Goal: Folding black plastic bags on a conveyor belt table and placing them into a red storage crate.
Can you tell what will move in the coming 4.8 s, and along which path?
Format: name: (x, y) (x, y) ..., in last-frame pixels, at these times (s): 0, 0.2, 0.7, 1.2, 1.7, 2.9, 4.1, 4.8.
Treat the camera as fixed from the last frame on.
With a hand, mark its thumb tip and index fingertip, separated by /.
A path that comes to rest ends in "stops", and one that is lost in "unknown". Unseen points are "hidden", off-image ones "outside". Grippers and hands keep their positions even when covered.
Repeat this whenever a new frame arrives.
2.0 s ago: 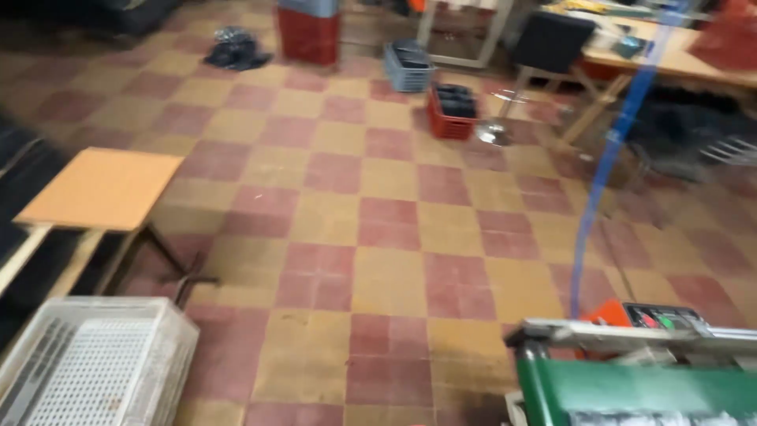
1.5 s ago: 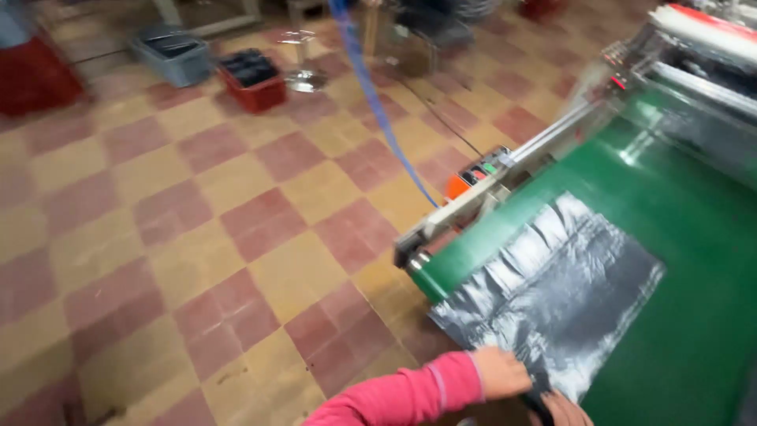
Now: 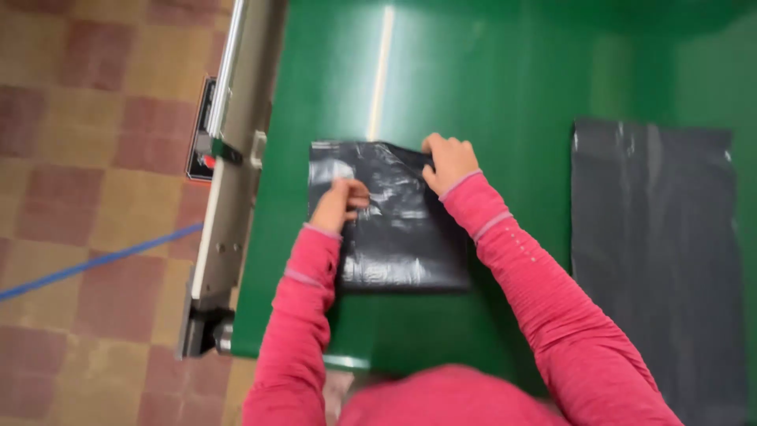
black plastic bag: (390, 219) (365, 249) (368, 269) (423, 267) stops
black plastic bag: (656, 260) (656, 260) (656, 260) (656, 260) (656, 260) (602, 246) (603, 282) (613, 284)
left hand: (344, 177)/(350, 176) (277, 197)/(331, 201) (319, 290)/(320, 279) (388, 229)/(378, 247) (530, 407)/(574, 381) (630, 226)/(602, 197) (605, 243)/(597, 272) (602, 287)/(592, 276)
right hand: (426, 166)/(427, 153) (436, 260)/(431, 254) (400, 310)/(390, 282) (444, 288)/(436, 286) outside/(619, 411) (659, 181)/(657, 172) (619, 329)/(613, 318) (617, 310)/(624, 292)

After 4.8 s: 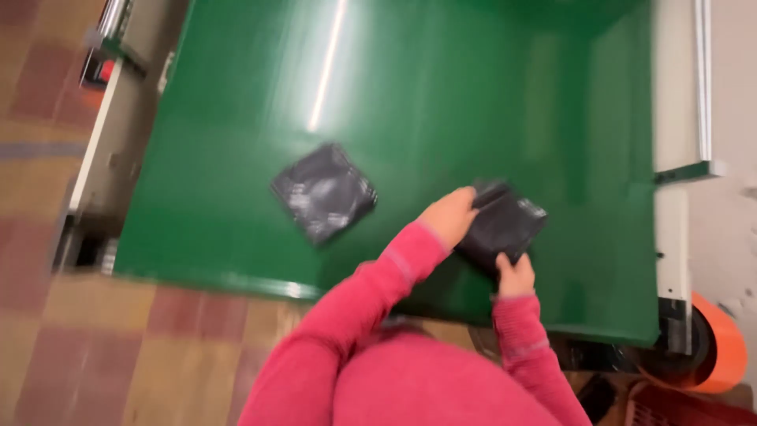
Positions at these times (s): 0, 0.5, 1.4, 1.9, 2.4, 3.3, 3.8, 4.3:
black plastic bag: (324, 193) (324, 193) (329, 198) (353, 234) outside hidden hidden hidden
black plastic bag: (499, 227) (475, 267) (341, 187) (344, 218) outside hidden hidden hidden
black plastic bag: hidden hidden hidden hidden hidden (372, 122) (372, 122) (249, 234)
left hand: (478, 212)/(471, 203) (446, 236)/(445, 232) (317, 156)/(307, 142) (367, 200)/(353, 182) outside (448, 413)/(453, 390) (281, 294)/(280, 275) (256, 305)/(258, 294)
right hand: (501, 250)/(508, 235) (485, 295)/(486, 288) (346, 212)/(362, 188) (365, 218)/(417, 185) outside (474, 422)/(502, 405) (326, 287)/(325, 253) (331, 270)/(326, 258)

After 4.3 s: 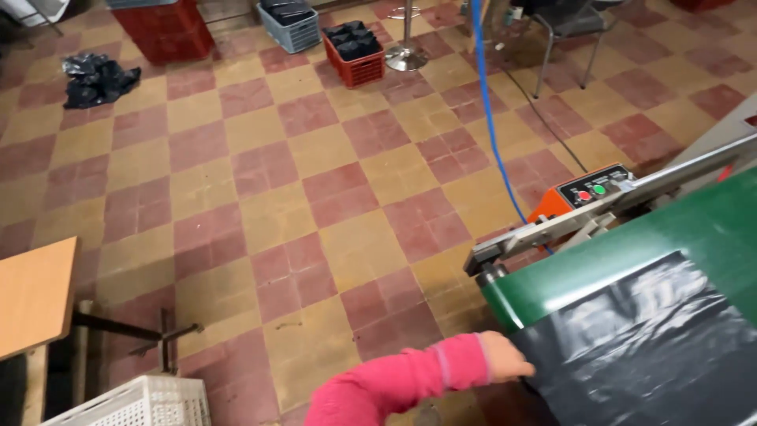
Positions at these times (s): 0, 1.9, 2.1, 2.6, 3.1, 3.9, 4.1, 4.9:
black plastic bag: (645, 349) (535, 152) (604, 263) (650, 340) (628, 392) (672, 413) stops
left hand: (516, 381)/(525, 376) (497, 110)/(496, 125) (525, 219)/(531, 208) (550, 332)/(562, 327) (625, 350)/(598, 351) outside outside outside
right hand: outside/(570, 417) (576, 201)/(576, 191) (598, 313)/(600, 301) (582, 390)/(606, 359) outside outside outside outside

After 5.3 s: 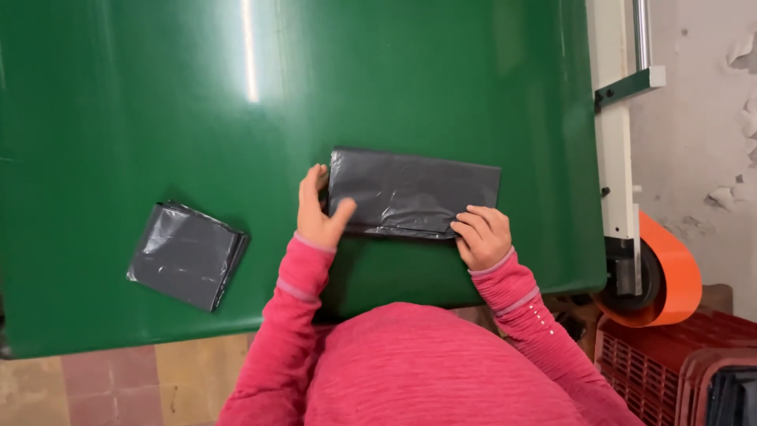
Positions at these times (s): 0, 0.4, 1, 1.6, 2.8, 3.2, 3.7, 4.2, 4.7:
black plastic bag: (188, 254) (188, 254) (188, 254) (188, 254) (200, 220) outside outside hidden hidden
black plastic bag: (414, 195) (424, 214) (462, 205) (259, 199) (197, 199) (501, 409) outside hidden hidden
left hand: (349, 202)/(325, 168) (399, 269)/(391, 262) (431, 189)/(419, 175) (206, 222)/(195, 216) (194, 204)/(162, 182) outside outside/(571, 399) (571, 424)/(574, 388) (309, 356)/(289, 338)
right hand: (463, 229)/(457, 222) (400, 272)/(390, 243) (470, 227)/(464, 220) (280, 219)/(284, 198) (266, 261)/(287, 218) (505, 423)/(530, 399) outside outside (348, 381)/(353, 359)

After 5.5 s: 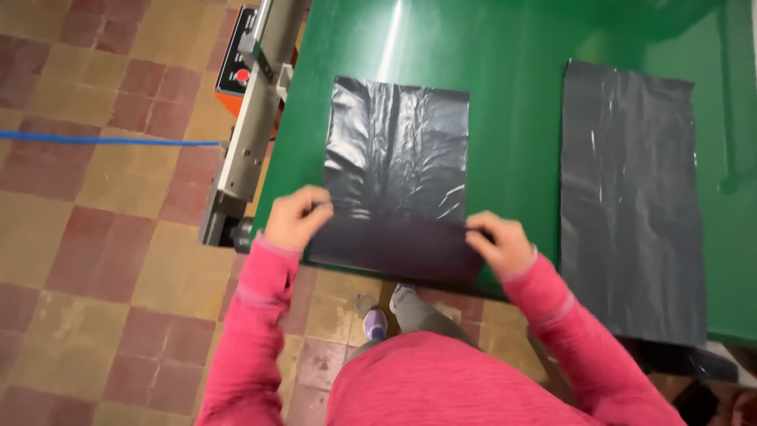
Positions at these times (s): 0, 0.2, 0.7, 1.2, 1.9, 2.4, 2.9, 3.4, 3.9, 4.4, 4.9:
black plastic bag: (396, 180) (403, 154) (401, 147) (391, 171) (418, 196) (423, 186) stops
black plastic bag: (633, 201) (633, 201) (633, 201) (633, 201) (633, 201) (633, 201) (642, 188) (603, 177) (600, 199) (613, 195) (625, 230)
left hand: (329, 209)/(325, 204) (344, 94)/(337, 89) (364, 119)/(371, 126) (335, 185)/(320, 157) (389, 172)/(373, 185) (541, 299)/(573, 279) (590, 209)/(584, 202) (575, 130)/(561, 107) (522, 170)/(525, 170) (560, 220)/(574, 208) (614, 236)/(598, 246)
right hand: (469, 236)/(469, 226) (459, 111)/(463, 106) (439, 107)/(441, 98) (438, 212)/(434, 202) (434, 218)/(428, 213) (593, 333)/(628, 287) (711, 239)/(716, 232) (648, 128)/(656, 114) (660, 236)/(663, 228) (583, 250)/(594, 212) (586, 275)/(584, 257)

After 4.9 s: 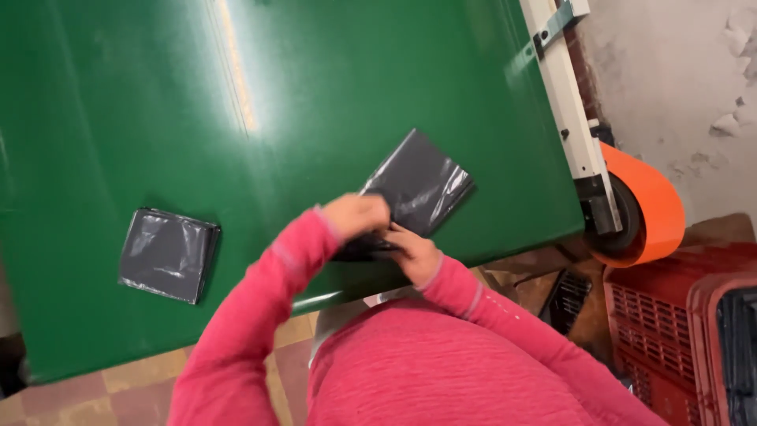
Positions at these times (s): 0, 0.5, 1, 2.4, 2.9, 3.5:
black plastic bag: (169, 254) (169, 254) (202, 250) (579, 401) hidden hidden
black plastic bag: (408, 192) (443, 181) (218, 222) (571, 388) hidden hidden
stack of folded black bags: hidden hidden hidden hidden (545, 373) outside
left hand: (381, 215)/(382, 224) (403, 168)/(395, 160) (144, 241)/(132, 237) (587, 379)/(580, 350) (560, 358)/(526, 320) outside
right hand: (392, 252)/(379, 238) (452, 202)/(446, 191) (243, 243)/(244, 213) (600, 418)/(610, 416) (573, 399)/(559, 382) outside

